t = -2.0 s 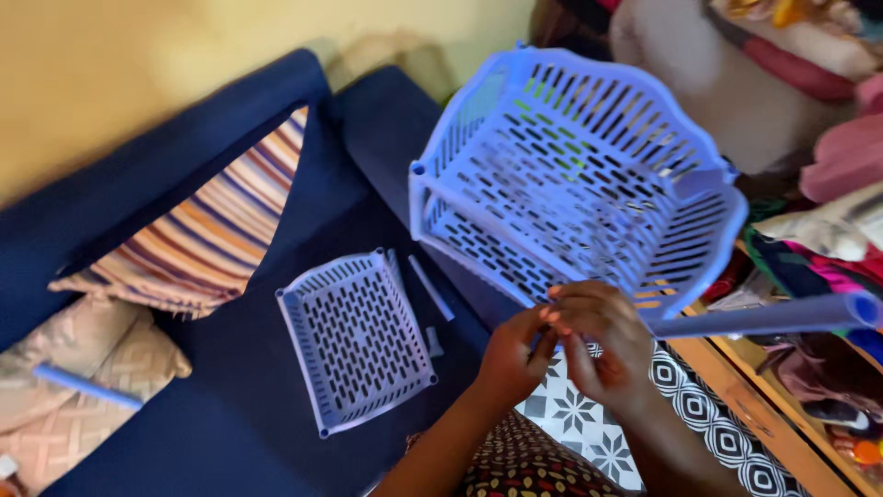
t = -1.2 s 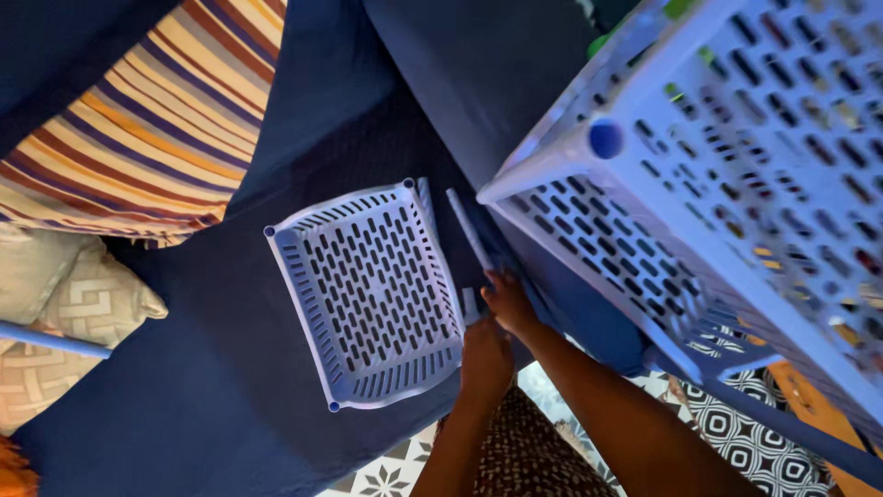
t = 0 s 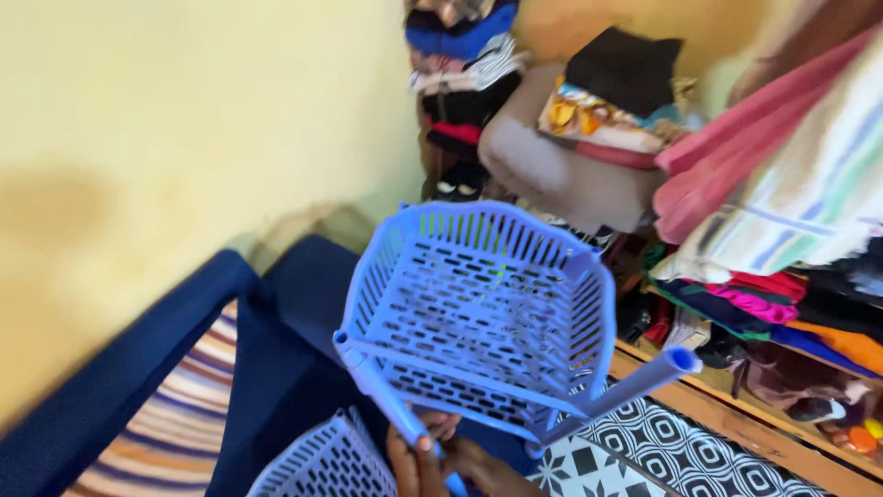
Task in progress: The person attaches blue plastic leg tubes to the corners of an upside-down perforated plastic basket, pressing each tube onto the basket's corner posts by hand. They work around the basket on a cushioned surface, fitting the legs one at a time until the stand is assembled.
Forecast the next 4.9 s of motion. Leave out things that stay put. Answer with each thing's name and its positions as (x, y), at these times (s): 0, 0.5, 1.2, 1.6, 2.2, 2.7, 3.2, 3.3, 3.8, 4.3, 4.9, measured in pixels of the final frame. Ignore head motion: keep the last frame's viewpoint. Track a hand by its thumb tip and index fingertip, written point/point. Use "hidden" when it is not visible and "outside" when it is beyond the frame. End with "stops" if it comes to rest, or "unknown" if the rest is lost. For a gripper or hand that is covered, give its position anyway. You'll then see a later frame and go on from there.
blue perforated plastic basket rack: (476, 318) (476, 318) (496, 320) (536, 321) (533, 345) (561, 376) (551, 363) (555, 366) (544, 355) (552, 349) (552, 341)
blue plastic leg tube: (407, 421) (797, 293) (598, 337) (568, 398) (420, 446) (524, 371) (630, 382) (655, 397) (662, 396) (639, 388) (603, 366)
left hand: (422, 445)/(407, 413) (681, 467)/(625, 381) (669, 491)/(614, 429) (577, 481)/(569, 449) (426, 454)/(386, 421) outside/(584, 490) (589, 474)/(572, 447) (578, 464)/(557, 442) (562, 489)/(566, 467) (590, 492)/(571, 452) (593, 483)/(566, 450)
right hand: (452, 494)/(441, 474) (796, 394)/(789, 376) (673, 365)/(660, 342) (669, 412)/(664, 395) (546, 493)/(529, 461) (579, 473)/(575, 434) (709, 444)/(666, 400) (770, 441)/(701, 401) (713, 438)/(700, 405) (720, 411)/(701, 418) (662, 371)/(660, 398)

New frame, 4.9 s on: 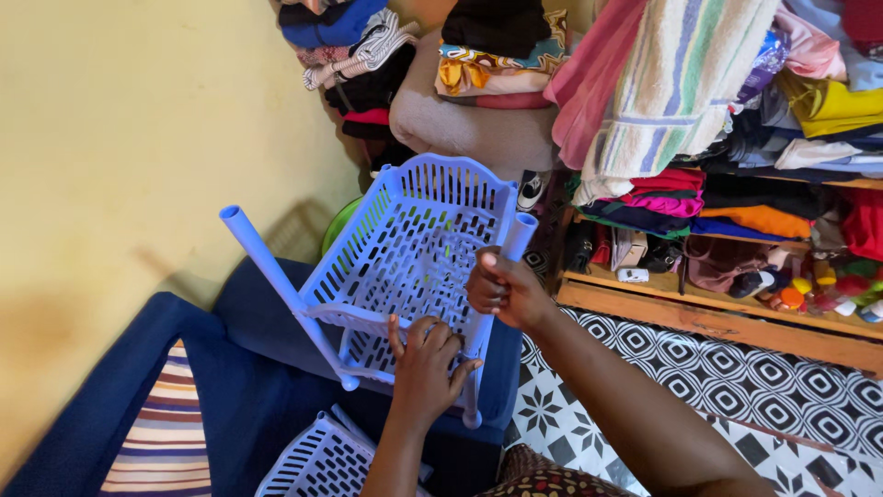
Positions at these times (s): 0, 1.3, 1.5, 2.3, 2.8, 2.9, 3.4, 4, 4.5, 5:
blue perforated plastic basket rack: (417, 262) (409, 266) (409, 263) (413, 259) (403, 241) (403, 238) (406, 245) (409, 255) (411, 247) (409, 237)
blue plastic leg tube: (499, 280) (463, 293) (460, 297) (453, 318) (457, 310) (461, 308) (465, 304) (457, 310) (457, 307) (477, 315)
left hand: (481, 365)/(458, 347) (474, 359)/(453, 346) (474, 361)/(454, 346) (471, 368)/(451, 347) (463, 360)/(453, 330) (466, 359)/(451, 331) (467, 361)/(450, 339) (474, 362)/(449, 339) (475, 353)/(453, 317) (467, 349)/(460, 336)
right hand: (492, 257)/(505, 280) (450, 268)/(440, 267) (448, 269)/(452, 278) (459, 318)/(412, 307) (427, 304)/(439, 305) (429, 294)/(437, 294) (427, 291)/(445, 288) (456, 302)/(424, 271) (437, 298)/(430, 301) (435, 281)/(452, 286)

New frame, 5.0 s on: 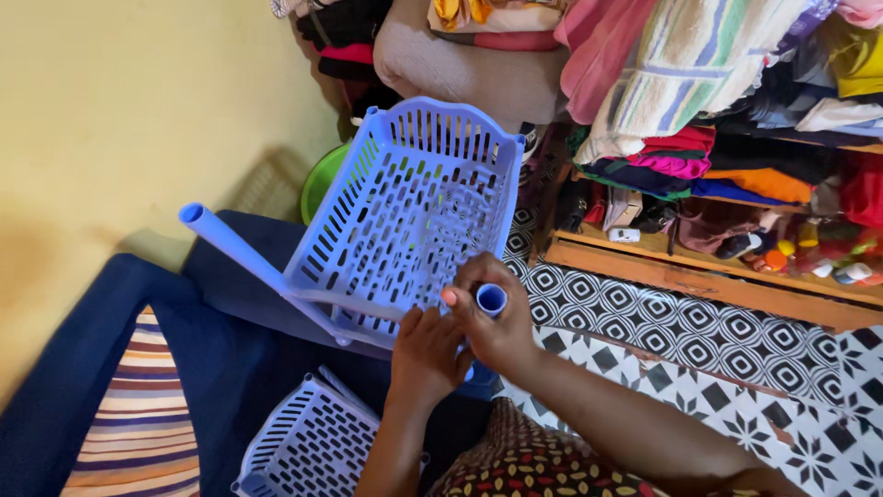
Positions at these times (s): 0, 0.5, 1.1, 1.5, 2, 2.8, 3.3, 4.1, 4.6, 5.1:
blue perforated plastic basket rack: (410, 224) (403, 234) (410, 215) (410, 222) (408, 240) (412, 273) (416, 269) (406, 258) (428, 252) (466, 193)
blue plastic leg tube: (487, 315) (473, 304) (490, 293) (493, 306) (226, 265) stops
left hand: (473, 347)/(465, 334) (480, 358)/(457, 336) (484, 344)/(468, 327) (475, 347)/(463, 328) (474, 369)/(449, 355) (393, 402)/(377, 377) (284, 354)/(259, 334) (430, 347)/(424, 326) (442, 360)/(417, 332) (444, 423)/(413, 400)
right hand: (448, 290)/(465, 292) (452, 363)/(416, 299) (458, 297)/(468, 309) (456, 281)/(464, 299) (497, 332)/(442, 281) (488, 288)/(478, 271) (414, 355)/(394, 338) (479, 344)/(475, 330) (476, 356)/(459, 315) (440, 448)/(408, 440)

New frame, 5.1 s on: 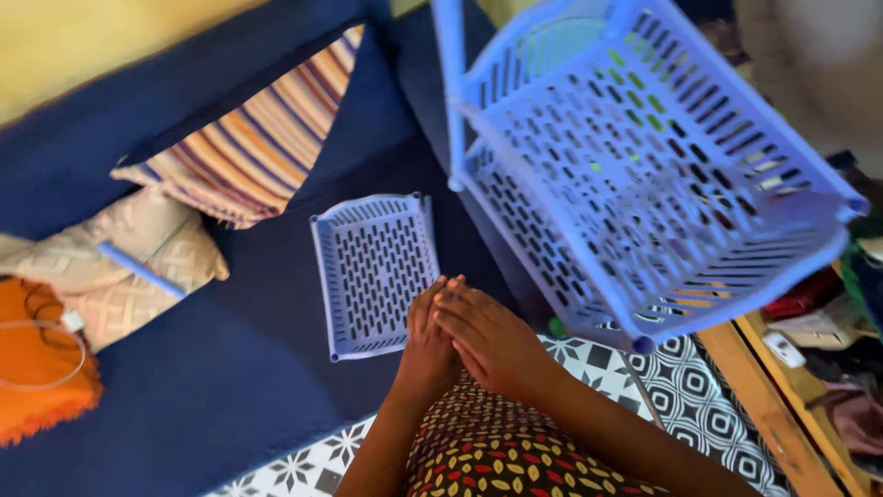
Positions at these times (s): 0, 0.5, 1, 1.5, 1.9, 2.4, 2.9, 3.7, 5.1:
blue perforated plastic basket rack: (642, 179) (642, 179) (642, 179) (642, 179) (642, 179) (642, 179) (642, 179) (606, 134) (587, 124)
blue plastic leg tube: (142, 271) (142, 271) (142, 271) (142, 271) (160, 293) (299, 242) (527, 259) (738, 291) (676, 238)
left hand: (472, 330)/(466, 287) (294, 315)/(279, 280) (184, 304)/(161, 286) (190, 321)/(166, 315) (191, 297)/(191, 296) (314, 269)/(312, 254) (491, 282)/(501, 255) (603, 298)/(612, 267) (600, 284)/(597, 262)
right hand: (456, 345)/(439, 313) (284, 322)/(256, 294) (187, 303)/(165, 283) (192, 295)/(188, 282) (214, 304)/(211, 299) (315, 263)/(318, 247) (527, 257)/(548, 236) (806, 288)/(761, 296) (690, 220)/(657, 224)

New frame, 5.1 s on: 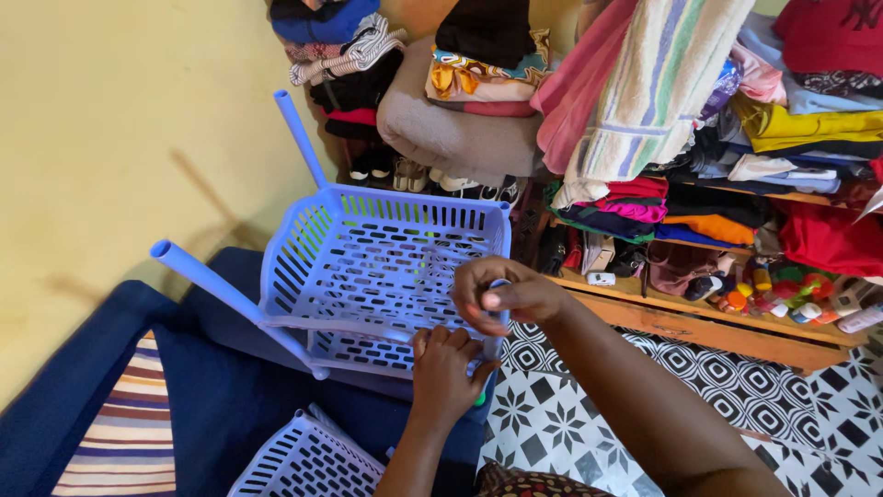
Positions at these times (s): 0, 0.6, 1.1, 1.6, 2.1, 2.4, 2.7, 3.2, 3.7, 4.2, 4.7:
blue plastic leg tube: (497, 315) (503, 316) (505, 318) (506, 316) (519, 308) (526, 312) (531, 325) (531, 335) (514, 329) (510, 325) (507, 315)
right hand: (494, 296)/(483, 309) (497, 267)/(487, 276) (506, 261)/(508, 281) (512, 294)/(507, 306) (518, 241)/(520, 267) (536, 265)/(531, 283) (549, 284)/(542, 306) (566, 284)/(553, 306) (525, 328)/(501, 335) (495, 286)/(491, 295) (507, 280)/(501, 297)

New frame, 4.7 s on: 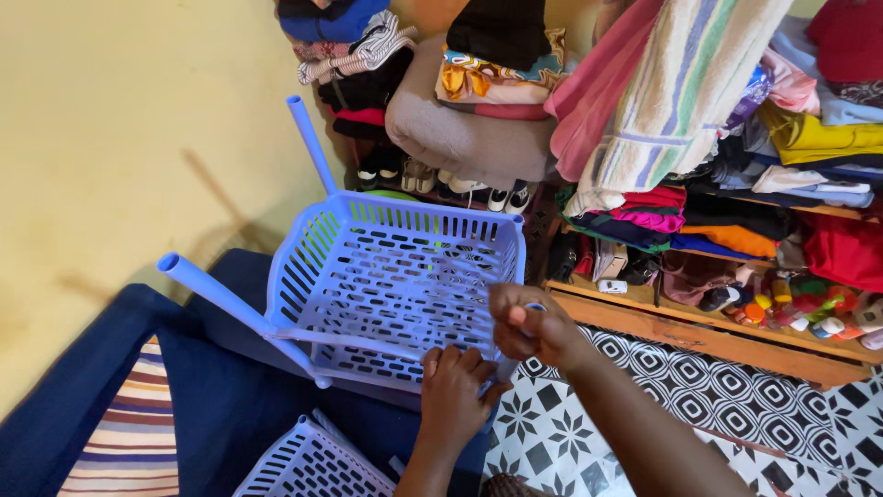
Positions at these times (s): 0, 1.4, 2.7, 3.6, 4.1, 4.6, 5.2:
blue perforated plastic basket rack: (397, 286) (397, 290) (398, 284) (395, 292) (395, 281) (387, 307) (391, 294)
blue plastic leg tube: (516, 342) (517, 351) (519, 348) (504, 349) (512, 363) (501, 378) (509, 360)
left hand: (509, 387)/(493, 368) (498, 393)/(487, 373) (486, 389)/(487, 368) (492, 393)/(484, 362) (489, 389)/(487, 366) (492, 403)/(479, 382) (496, 399)/(484, 379)
right hand: (517, 311)/(511, 326) (502, 318)/(497, 325) (487, 315)/(503, 334) (483, 363)/(483, 357) (484, 333)/(497, 338) (468, 372)/(463, 331) (482, 358)/(494, 353)

